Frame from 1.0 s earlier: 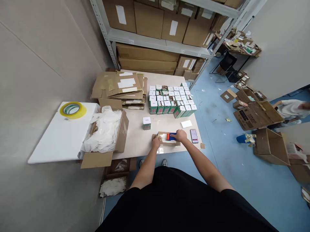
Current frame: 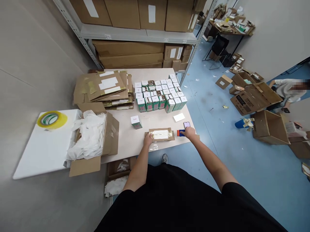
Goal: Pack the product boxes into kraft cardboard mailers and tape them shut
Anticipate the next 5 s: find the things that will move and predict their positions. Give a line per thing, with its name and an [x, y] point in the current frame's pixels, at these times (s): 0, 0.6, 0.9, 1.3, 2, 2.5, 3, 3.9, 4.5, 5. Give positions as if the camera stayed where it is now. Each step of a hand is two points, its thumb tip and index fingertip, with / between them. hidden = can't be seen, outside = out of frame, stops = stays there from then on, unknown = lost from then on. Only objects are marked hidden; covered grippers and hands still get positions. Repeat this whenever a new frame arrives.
left hand: [151, 133]/[151, 134] [151, 133]/[150, 133] [151, 133]/[149, 133] [151, 134]/[151, 134] [147, 128]/[145, 128] [152, 139]/[148, 131] [149, 138]/[142, 131] [158, 138]/[155, 138] [157, 142]/[156, 141] [153, 148]/[151, 148]
right hand: [180, 132]/[186, 132] [180, 137]/[180, 135] [170, 133]/[171, 133] [169, 133]/[171, 134] [168, 129]/[169, 130] [167, 135]/[169, 129] unknown

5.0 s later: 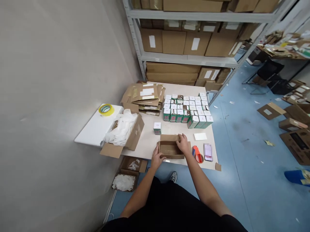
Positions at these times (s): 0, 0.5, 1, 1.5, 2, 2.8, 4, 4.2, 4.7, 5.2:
small kraft cardboard mailer box: [171, 148] [148, 151] [142, 152] [142, 152] [156, 150] [175, 144] stops
strip of white packing paper: hidden hidden hidden [118, 129] [140, 130] [175, 141] [176, 144] stops
thin piece of white packing paper: hidden hidden hidden hidden hidden hidden [145, 140] [149, 144] [149, 130] [149, 134]
left hand: [165, 157]/[164, 156] [144, 163]/[143, 161] [140, 163]/[138, 162] [140, 163]/[139, 162] [152, 159]/[150, 158] [169, 153]/[167, 151] [143, 146]/[144, 144] [144, 146]/[146, 146] [148, 132]/[145, 129] [147, 134]/[147, 134]
right hand: [177, 141]/[178, 134] [140, 134]/[138, 127] [110, 139]/[112, 133] [112, 131]/[112, 130] [144, 128]/[145, 128] [183, 142]/[181, 141] [150, 149]/[153, 143] [153, 145]/[153, 144] [154, 139]/[155, 135] [170, 142]/[171, 138]

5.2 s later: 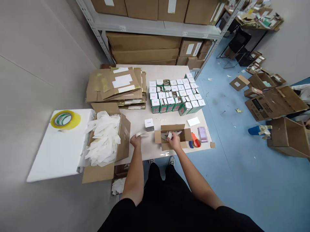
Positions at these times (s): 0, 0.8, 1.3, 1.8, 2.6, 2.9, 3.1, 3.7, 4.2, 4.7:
small kraft cardboard mailer box: [173, 137] [173, 137] [173, 137] [173, 137] [173, 137] [174, 137] [174, 137] [160, 148] [145, 149] [142, 147]
green and white product box: [149, 124] [149, 124] [150, 125] [142, 128] [173, 129] [173, 137] [173, 137] [156, 145] [165, 137] [165, 137]
thin piece of white packing paper: [142, 135] [173, 136] hidden hidden hidden hidden hidden hidden hidden hidden
left hand: [140, 135]/[139, 135] [169, 138]/[167, 132] [148, 129]/[147, 123] [137, 128]/[135, 124] [163, 134]/[160, 128] [167, 143]/[165, 135] [169, 147]/[166, 141] [159, 158]/[158, 158] [145, 161]/[145, 162] [142, 158]/[143, 158]
right hand: [169, 138]/[169, 134] [177, 136]/[177, 130] [154, 127]/[152, 122] unknown

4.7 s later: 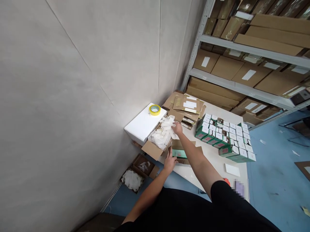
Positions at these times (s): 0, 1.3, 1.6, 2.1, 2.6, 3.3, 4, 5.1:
small kraft cardboard mailer box: [181, 152] [203, 160] [203, 166] [204, 167] [203, 165] [205, 166] [202, 165] [206, 169]
small piece of white packing paper: [173, 126] [208, 152] [207, 168] [211, 169] hidden hidden hidden hidden
left hand: [177, 161]/[177, 161] [196, 168]/[196, 167] [197, 173]/[196, 163] [196, 176]/[194, 163] [194, 173]/[193, 166] [200, 162]/[201, 154] [197, 165]/[197, 161] unknown
right hand: [172, 126]/[172, 123] [216, 160]/[213, 156] [217, 177]/[216, 169] [218, 182]/[219, 176] [213, 180]/[213, 174] [214, 175]/[218, 170] [220, 188]/[222, 185] unknown

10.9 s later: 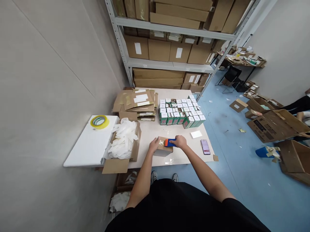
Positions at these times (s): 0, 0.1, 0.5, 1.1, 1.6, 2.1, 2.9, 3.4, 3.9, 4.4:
small kraft cardboard mailer box: [164, 146] [165, 146] [169, 146] [176, 142] [167, 143] [162, 144] [178, 145] [178, 145] [168, 142] [162, 143]
orange and blue tape dispenser: [170, 142] [168, 143] [173, 142] [192, 145] [177, 142] [161, 141] [186, 145] [197, 148] [177, 140] [161, 138]
right hand: [170, 141]/[175, 142] [168, 142]/[173, 142] [173, 141]/[177, 139] [193, 144]/[197, 146] [178, 140]/[183, 142] [162, 140]/[166, 140] [186, 144]/[191, 144] [198, 147]/[202, 148] [179, 139]/[183, 139] [161, 136]/[167, 136]

